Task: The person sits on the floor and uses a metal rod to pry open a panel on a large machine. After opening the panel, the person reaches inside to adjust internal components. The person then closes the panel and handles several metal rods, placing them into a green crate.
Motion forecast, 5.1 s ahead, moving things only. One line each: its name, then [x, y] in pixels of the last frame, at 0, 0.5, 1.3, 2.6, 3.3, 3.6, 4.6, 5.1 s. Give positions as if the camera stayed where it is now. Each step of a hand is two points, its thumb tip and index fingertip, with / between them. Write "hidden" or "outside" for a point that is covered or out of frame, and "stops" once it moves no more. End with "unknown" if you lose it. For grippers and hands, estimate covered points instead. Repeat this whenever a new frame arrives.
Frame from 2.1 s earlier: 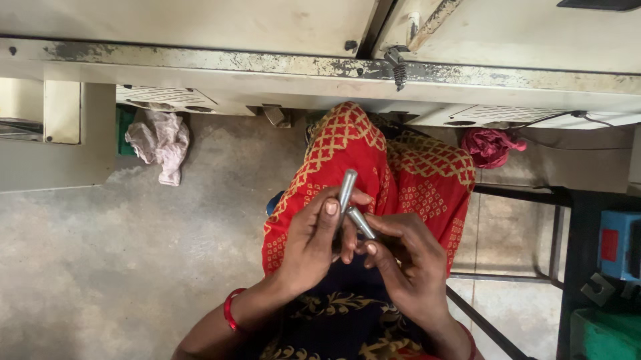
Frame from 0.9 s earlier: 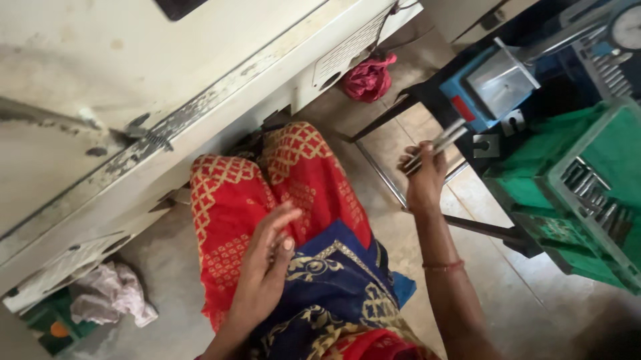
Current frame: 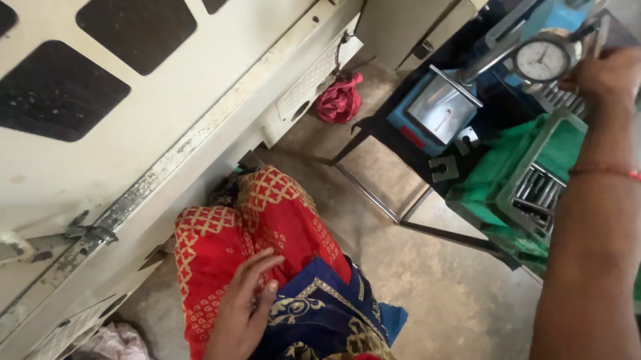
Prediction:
dark steel rod with flat end: hidden hidden hidden hidden hidden [585, 197] [349, 294] outside
stepped steel rod with polished tip: hidden hidden hidden hidden [547, 196] [579, 184] [355, 287] outside
left hand: [273, 282]/[277, 259] [270, 287]/[272, 263] [272, 288]/[275, 258] [252, 298]/[254, 270] [258, 306]/[258, 277] [264, 307]/[265, 279] [248, 307]/[253, 279] outside/[188, 334]
right hand: [581, 61]/[589, 55] [547, 87]/[569, 72] [538, 87]/[558, 78] [525, 214]/[521, 199] [536, 210]/[532, 201] [569, 194]/[561, 194] [363, 229]/[359, 225] outside

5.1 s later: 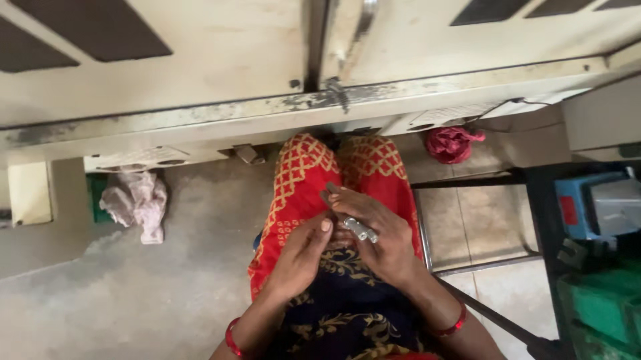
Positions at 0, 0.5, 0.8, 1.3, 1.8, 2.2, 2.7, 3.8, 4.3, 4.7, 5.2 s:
dark steel rod with flat end: [353, 227] [238, 205] [207, 210] [253, 221] [218, 206] [132, 169] outside [106, 8] [114, 19] [124, 15] [137, 18]
stepped steel rod with polished tip: [365, 233] [246, 229] [217, 214] [255, 209] [433, 166] [405, 65] [328, 28] [315, 14] [313, 18] [320, 27] [330, 39]
left hand: [326, 221]/[350, 224] [241, 212]/[259, 214] [213, 211]/[236, 211] [264, 234]/[267, 214] [210, 252]/[244, 245] [163, 90]/[190, 6] outside outside outside outside outside
right hand: [346, 222]/[337, 202] [260, 246]/[236, 233] [238, 242]/[210, 238] [242, 226]/[231, 214] [394, 205]/[390, 190] [307, 105]/[325, 67] [279, 39]/[284, 41] [257, 13]/[273, 19] [262, 19]/[269, 23] [264, 32]/[280, 34] [302, 27]/[298, 15]

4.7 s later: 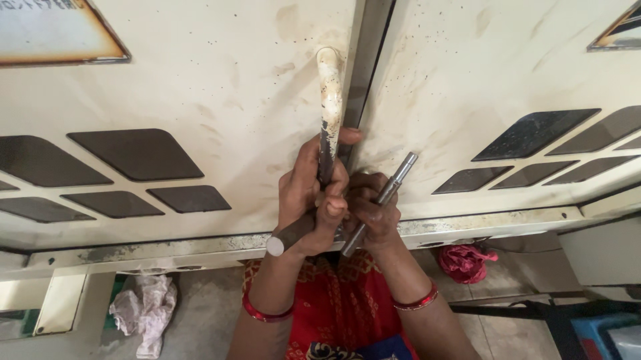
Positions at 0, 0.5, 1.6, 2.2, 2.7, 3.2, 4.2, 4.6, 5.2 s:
right hand: [339, 204]/[350, 206] [361, 197]/[357, 187] [355, 200]/[351, 184] [345, 210]/[346, 208] [344, 208]/[346, 203] [354, 202]/[350, 189] [357, 200]/[352, 188] [357, 202]/[351, 185] [347, 200]/[346, 200]

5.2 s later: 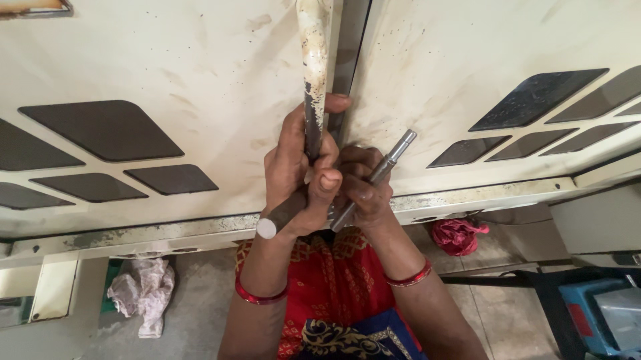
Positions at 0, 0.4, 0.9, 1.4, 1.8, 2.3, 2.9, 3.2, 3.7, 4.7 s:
dark steel rod with flat end: [288, 211] [289, 212] [289, 213] [286, 212] [286, 212] [285, 212] [284, 216] [285, 216] [283, 216] [271, 220]
left hand: [336, 172]/[329, 104] [337, 171]/[331, 104] [338, 173]/[330, 105] [335, 173]/[328, 105] [333, 172]/[328, 104] [333, 174]/[327, 103] [334, 176]/[326, 103] [336, 177]/[326, 105] [332, 175]/[324, 105] [324, 174]/[315, 98]
right hand: [339, 178]/[337, 179] [325, 183]/[338, 184] [320, 182]/[338, 184] [323, 187]/[335, 187] [319, 181]/[334, 183] [319, 182]/[336, 183] [323, 184]/[339, 184] [340, 188]/[339, 189] [329, 190]/[338, 188] [318, 174]/[329, 183]

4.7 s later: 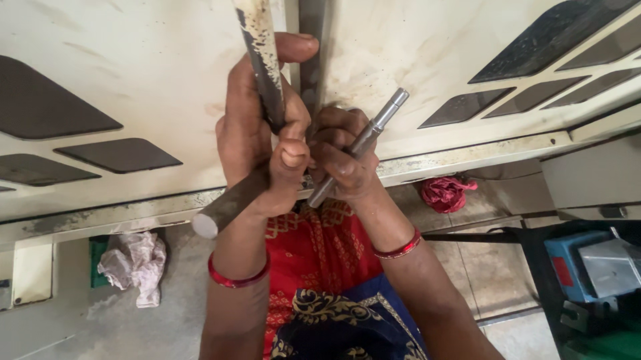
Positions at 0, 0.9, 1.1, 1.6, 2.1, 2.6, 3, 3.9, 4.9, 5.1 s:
dark steel rod with flat end: [237, 200] [236, 199] [238, 196] [244, 192] [248, 196] [250, 195] [252, 196] [251, 198] [254, 202] [253, 197]
left hand: [297, 142]/[286, 48] [296, 148]/[288, 58] [297, 145]/[291, 59] [300, 145]/[285, 60] [300, 144]/[281, 59] [303, 145]/[286, 63] stops
right hand: [299, 144]/[311, 153] [294, 153]/[311, 152] [302, 151]/[312, 157] [295, 157]/[307, 156] [298, 155]/[310, 154] [298, 158]/[316, 160] [339, 155]/[324, 132] [299, 168]/[313, 165] [318, 149]/[313, 133] [297, 159]/[314, 160]

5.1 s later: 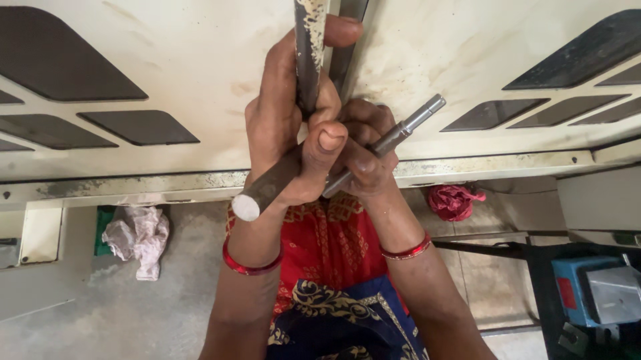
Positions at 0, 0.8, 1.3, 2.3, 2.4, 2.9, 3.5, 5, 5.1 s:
left hand: [337, 132]/[326, 42] [339, 122]/[324, 41] [338, 120]/[317, 35] [333, 117]/[304, 31] [333, 117]/[308, 31] [344, 115]/[312, 28] [341, 118]/[313, 31] [341, 112]/[296, 28] [341, 113]/[297, 30]
right hand: [316, 147]/[334, 150] [308, 138]/[332, 144] [315, 141]/[335, 143] [310, 141]/[330, 142] [313, 144]/[331, 145] [317, 146]/[334, 149] [313, 151]/[332, 149] [351, 143]/[345, 124] [360, 136]/[351, 127]

